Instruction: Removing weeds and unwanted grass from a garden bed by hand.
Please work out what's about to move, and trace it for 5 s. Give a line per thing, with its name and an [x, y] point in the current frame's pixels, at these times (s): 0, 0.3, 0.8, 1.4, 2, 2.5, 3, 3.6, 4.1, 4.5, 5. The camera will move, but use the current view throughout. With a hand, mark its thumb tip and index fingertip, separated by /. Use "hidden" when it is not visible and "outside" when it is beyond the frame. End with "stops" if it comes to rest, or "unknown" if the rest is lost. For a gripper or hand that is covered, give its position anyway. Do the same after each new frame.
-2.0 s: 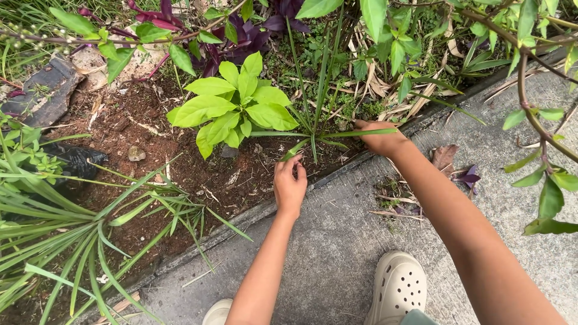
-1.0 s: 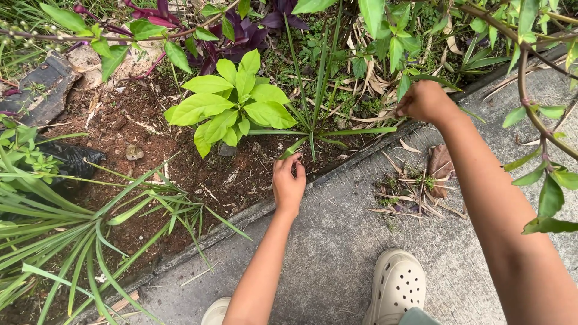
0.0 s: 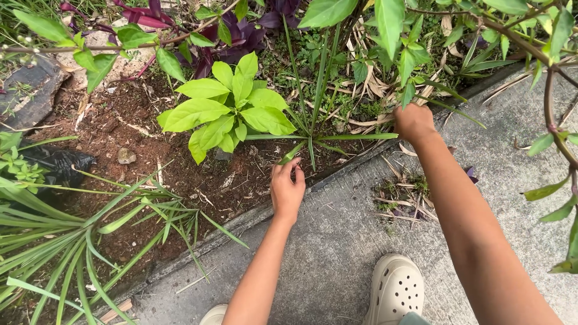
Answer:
left hand: [298, 169]/[297, 158] [298, 170]/[298, 158] [299, 168]/[299, 158] [286, 170]/[288, 160] [286, 174]/[288, 163] [272, 205]/[276, 197] [242, 235]/[245, 225] [228, 250]/[233, 239] [299, 201]/[301, 190] [292, 198]/[295, 187] [294, 197]/[297, 186]
right hand: [399, 125]/[400, 119] [404, 106]/[400, 104] [401, 124]/[381, 118] [354, 134]/[362, 136] [390, 119]/[389, 118] [447, 166]/[454, 166] [411, 186]/[399, 173] [394, 162]/[378, 160] [367, 164]/[373, 151] [374, 156]/[366, 152] [389, 146]/[381, 144]

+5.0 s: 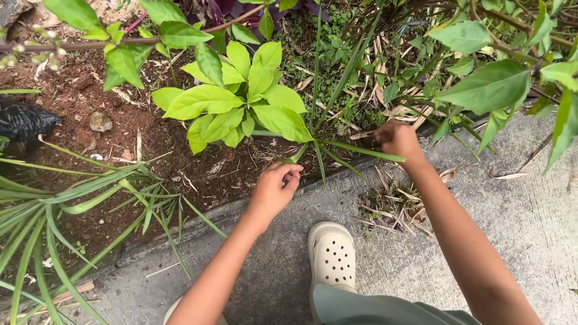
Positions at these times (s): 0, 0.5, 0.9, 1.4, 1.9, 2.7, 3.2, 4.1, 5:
left hand: [297, 179]/[301, 168] [307, 182]/[312, 172] [324, 179]/[328, 170] [322, 180]/[327, 172] [318, 177]/[321, 169] [322, 181]/[326, 172] [316, 181]/[321, 172] [325, 178]/[329, 170] [326, 172]/[330, 162]
right hand: [383, 139]/[376, 136] [395, 155]/[400, 146] [380, 144]/[382, 143] [373, 149]/[376, 137] [385, 143]/[384, 141] [391, 129]/[378, 110] [390, 119]/[389, 117] [399, 143]/[406, 146] [405, 96]/[389, 85]

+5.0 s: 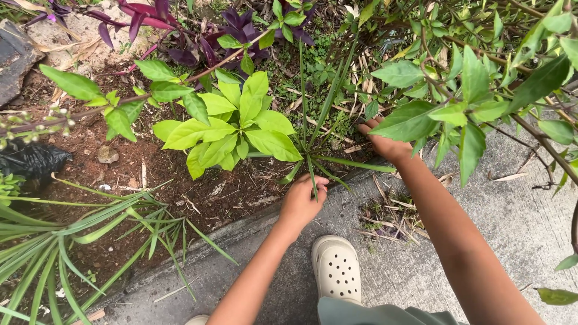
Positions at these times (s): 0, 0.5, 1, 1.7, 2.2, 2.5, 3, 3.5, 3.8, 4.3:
long-bladed grass-like plant: [308, 153] [308, 153] [308, 153] [308, 153] [308, 153] [308, 153] [308, 153] [301, 135] [285, 163] [275, 171]
left hand: [322, 191]/[326, 182] [319, 191]/[322, 182] [318, 192]/[321, 182] [316, 192]/[320, 183] [315, 192]/[319, 183] [315, 191]/[319, 184] [323, 192]/[325, 183] [319, 161]/[319, 139] [298, 150]/[293, 142] [296, 169]/[294, 158]
right hand: [395, 111]/[378, 102] [388, 117]/[395, 119] [384, 120]/[384, 115] [386, 150]/[383, 151] [395, 149]/[391, 148] [390, 151]/[385, 152] [421, 156]/[423, 155] [365, 151]/[351, 143] [362, 137]/[352, 128] [375, 133]/[365, 126]

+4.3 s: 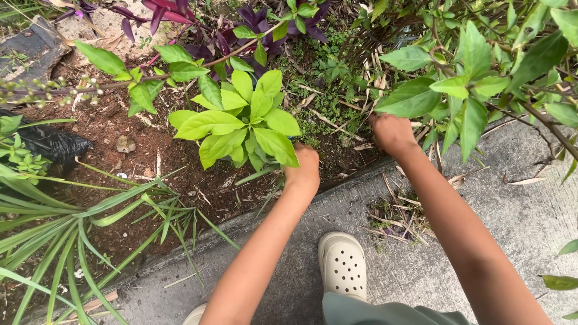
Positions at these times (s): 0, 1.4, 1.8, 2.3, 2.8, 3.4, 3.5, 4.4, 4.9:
long-bladed grass-like plant: [282, 167] [282, 180] stops
left hand: [302, 165]/[300, 155] [302, 180]/[293, 158] stops
right hand: [383, 131]/[374, 124] [354, 144]/[355, 142] [366, 133]/[367, 132] [346, 131]/[340, 128] [353, 134]/[347, 130] [405, 177]/[400, 169] [383, 159]/[377, 146] [395, 181]/[391, 167] [340, 132]/[335, 127]

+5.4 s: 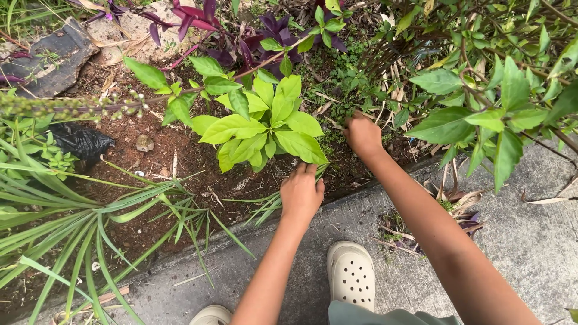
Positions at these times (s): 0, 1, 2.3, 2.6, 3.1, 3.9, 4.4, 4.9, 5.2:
long-bladed grass-like plant: [296, 187] [297, 188] [285, 193] [285, 192] [292, 188] [291, 189] [287, 190] stops
long dry beige leaf: [396, 90] [396, 90] [389, 87] [390, 107] [373, 151] [430, 199] hidden hidden hidden
thin dry stalks: [350, 132] [350, 132] [350, 132] [350, 132] [350, 132] [350, 132] [350, 132] [350, 132] [343, 99]
right hand: [343, 133]/[345, 126] [407, 169]/[416, 161] [386, 103]/[399, 92] [394, 114]/[398, 103] [386, 169]/[385, 158] [412, 142]/[408, 129] [408, 126]/[414, 119] [370, 119]/[394, 94] [376, 114]/[381, 100]

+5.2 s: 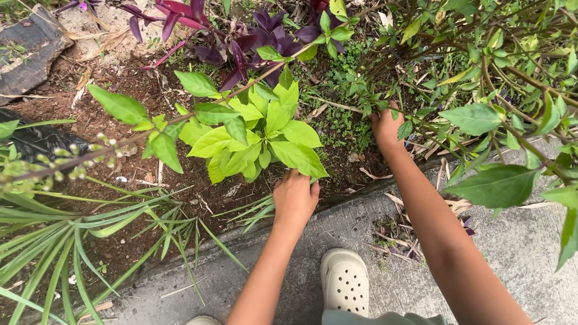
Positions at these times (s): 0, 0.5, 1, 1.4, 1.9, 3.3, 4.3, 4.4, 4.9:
thin dry stalks: [341, 106] [359, 109] [418, 202] [410, 233] hidden hidden hidden hidden hidden
right hand: [372, 117]/[377, 102] [392, 112]/[392, 115] [456, 205]/[457, 202] [387, 148]/[380, 133] [397, 133]/[394, 125] [403, 145]/[403, 145] [401, 176]/[397, 171] [409, 175]/[406, 171] [404, 164]/[401, 152]

